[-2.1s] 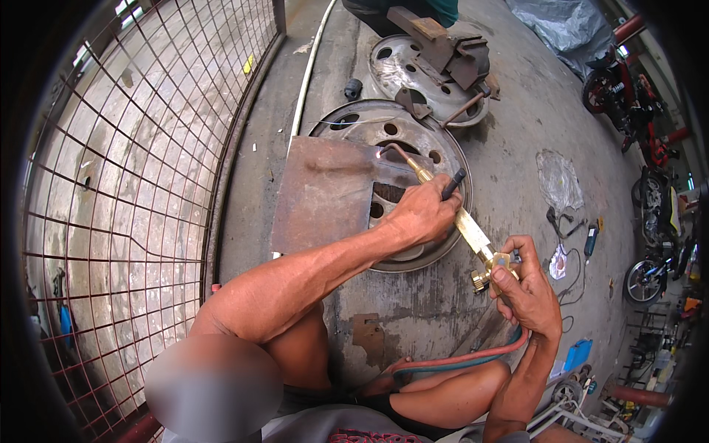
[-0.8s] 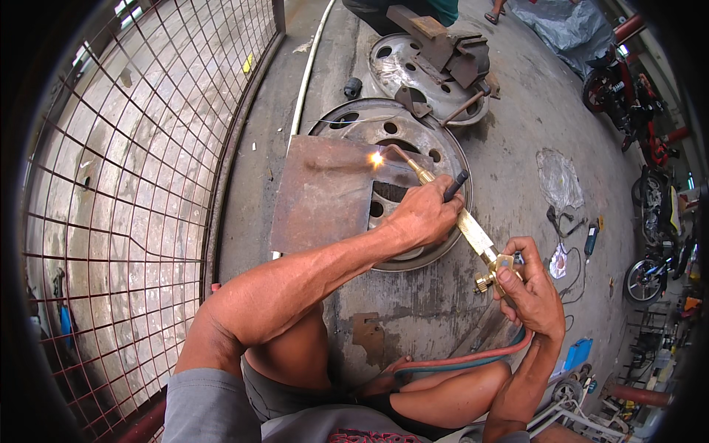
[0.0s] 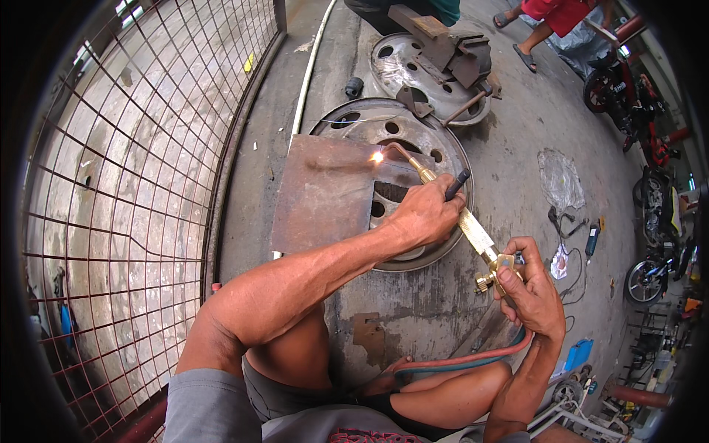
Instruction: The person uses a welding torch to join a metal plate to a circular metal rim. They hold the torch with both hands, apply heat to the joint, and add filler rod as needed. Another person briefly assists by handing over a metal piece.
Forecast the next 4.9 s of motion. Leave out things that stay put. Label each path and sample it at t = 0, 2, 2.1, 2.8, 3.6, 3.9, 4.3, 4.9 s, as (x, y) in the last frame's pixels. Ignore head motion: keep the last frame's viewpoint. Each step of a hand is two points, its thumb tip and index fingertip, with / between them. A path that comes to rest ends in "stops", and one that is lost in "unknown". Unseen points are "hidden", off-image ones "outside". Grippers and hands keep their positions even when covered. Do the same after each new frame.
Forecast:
brass gas torch with hoses: (473, 229) (475, 239) (477, 239) (538, 286) (479, 297) (493, 303) (518, 317) (522, 333)
black lighter: (456, 184) (457, 193) (459, 194) (504, 362) (284, 266) (236, 210) (263, 201) (269, 207)
left hand: (461, 197)/(451, 203) (461, 204)/(451, 206) (466, 204)/(456, 204) (516, 361)/(524, 332) (359, 255)/(314, 248) (284, 204)/(265, 214) (301, 204)/(281, 211) (305, 208)/(287, 215)
right hand: (499, 264)/(504, 256) (508, 267)/(499, 265) (513, 268)/(504, 264) (528, 334)/(546, 296) (487, 316)/(478, 312) (477, 326)/(486, 311) (491, 332)/(499, 322) (495, 346)/(505, 337)

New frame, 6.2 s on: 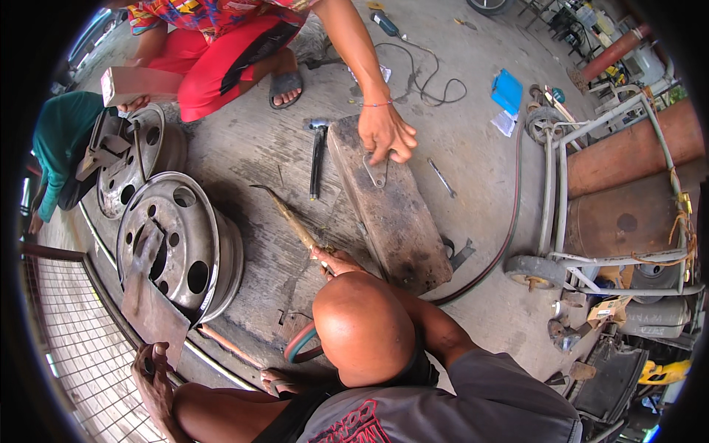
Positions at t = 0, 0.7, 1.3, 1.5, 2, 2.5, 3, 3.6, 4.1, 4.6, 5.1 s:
black lighter: (148, 364) (152, 362) (153, 359) (153, 360) (154, 360) (155, 363) (155, 366) (161, 372) (179, 368) (186, 363) (186, 371)
triangular metal bracket with rod: (377, 169) (377, 169) (377, 169) (377, 169) (377, 169) (377, 169) (377, 169) (366, 164) (228, 197) (161, 266) (162, 274)
left hand: (158, 341)/(165, 349) (162, 339)/(169, 347) (162, 339)/(169, 345) (163, 339)/(169, 346) (163, 340)/(169, 347) (164, 341)/(171, 348) (164, 345)/(170, 351) (167, 351)/(172, 355) (182, 363)/(178, 355) (186, 366)/(184, 355) (185, 373)/(184, 363)
right hand: (316, 252)/(316, 260) (330, 269)/(335, 263) (335, 277)/(332, 261) (335, 274)/(332, 259) (334, 253)/(339, 249) (346, 230)/(347, 222) (408, 147)/(400, 124) (383, 139)/(382, 137) (242, 155)/(243, 150) (158, 235)/(155, 231) (157, 246)/(157, 239)

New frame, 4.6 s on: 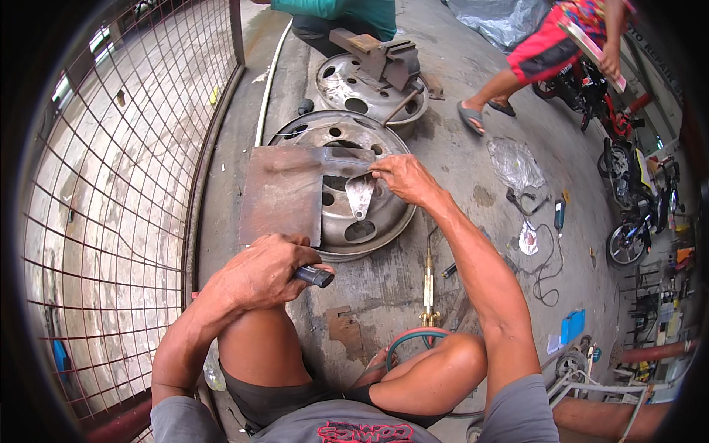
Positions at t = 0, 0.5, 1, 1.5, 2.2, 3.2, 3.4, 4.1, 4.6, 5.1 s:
black lighter: (314, 276) (305, 281) (304, 280) (302, 283) (299, 284) (299, 284) (300, 284) (294, 286) (306, 283) (324, 285)
triangular metal bracket with rod: (360, 194) (340, 192) (341, 194) (341, 196) (344, 192) (344, 189) (346, 182) (329, 186) (340, 185) (340, 185)
left hand: (313, 278)/(318, 268) (306, 282)/(308, 273) (310, 283)/(308, 274) (303, 286)/(307, 276) (294, 285)/(309, 277) (300, 287)/(309, 278) (299, 287)/(310, 279) (295, 291)/(306, 280) (300, 289)/(314, 279) (319, 288)/(321, 280)
right hand: (376, 174)/(373, 167) (357, 173)/(356, 167) (362, 179)/(362, 172) (363, 182)/(365, 176) (366, 182)/(373, 180) (368, 179)/(374, 177) (371, 177)/(376, 175) (375, 167)/(357, 159) (382, 197)/(386, 172) (439, 275)/(450, 263)

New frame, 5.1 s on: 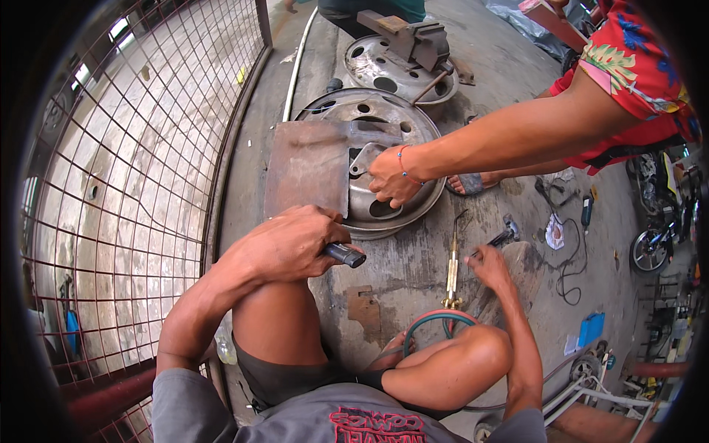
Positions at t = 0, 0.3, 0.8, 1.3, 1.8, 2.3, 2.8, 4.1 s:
brass gas torch with hoses: (452, 275) (454, 272) (451, 273) (457, 260) (453, 260) (461, 263) (549, 246) (626, 375)
black lighter: (345, 255) (372, 260) (432, 282) (468, 314) (449, 307) (456, 351) (468, 355) (456, 289)
left hand: (339, 258)/(343, 250) (358, 263)/(361, 252) (409, 273)/(401, 268) (447, 302)/(439, 296) (430, 296)/(422, 290) (429, 333)/(428, 324) (448, 341)/(450, 336) (446, 293)/(440, 281)
right hand: (465, 259)/(476, 248) (445, 299)/(455, 295) (449, 310)/(456, 307) (456, 316)/(461, 313) (460, 320)/(465, 318) (470, 311)/(475, 304) (554, 333)/(569, 318) (522, 332)/(519, 328)

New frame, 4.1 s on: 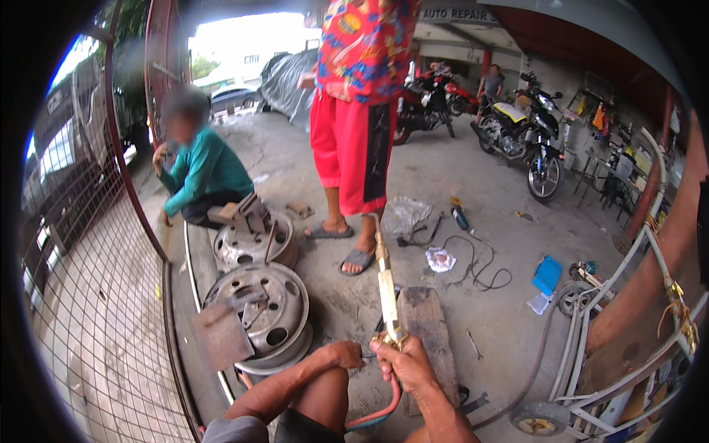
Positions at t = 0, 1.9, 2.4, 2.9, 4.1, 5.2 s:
brass gas torch with hoses: (388, 297) (355, 301) (300, 311) (279, 316) (299, 295) (298, 306)
black lighter: (364, 357) (310, 318) (236, 281) (223, 269) (264, 330) (304, 343)
left hand: (357, 364)/(350, 360) (323, 326)/(313, 334) (237, 293)/(239, 287) (234, 271)/(228, 278) (277, 328)/(272, 345) (308, 349)/(310, 336)
right hand: (367, 343)/(370, 342) (348, 347)/(354, 348) (305, 367)/(317, 328) (295, 354)/(302, 352) (310, 335)/(317, 332) (315, 337)/(320, 337)

